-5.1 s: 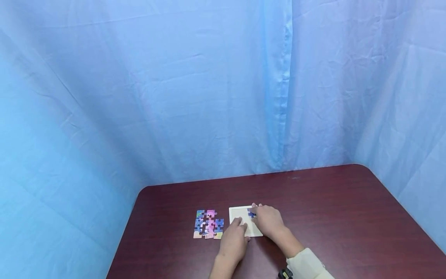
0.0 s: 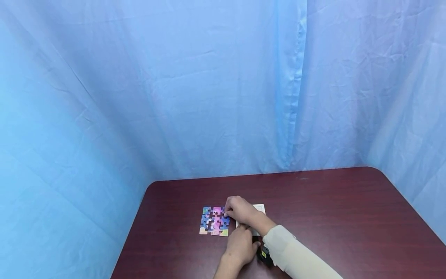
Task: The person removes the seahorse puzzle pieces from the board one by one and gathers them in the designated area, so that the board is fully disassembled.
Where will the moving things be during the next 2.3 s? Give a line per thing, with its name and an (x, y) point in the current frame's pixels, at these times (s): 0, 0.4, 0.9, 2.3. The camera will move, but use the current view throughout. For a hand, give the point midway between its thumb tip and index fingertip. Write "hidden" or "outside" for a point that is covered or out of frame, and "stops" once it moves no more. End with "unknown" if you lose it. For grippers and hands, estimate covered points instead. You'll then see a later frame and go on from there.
right hand: (228, 213) (230, 211) (230, 210) (265, 220)

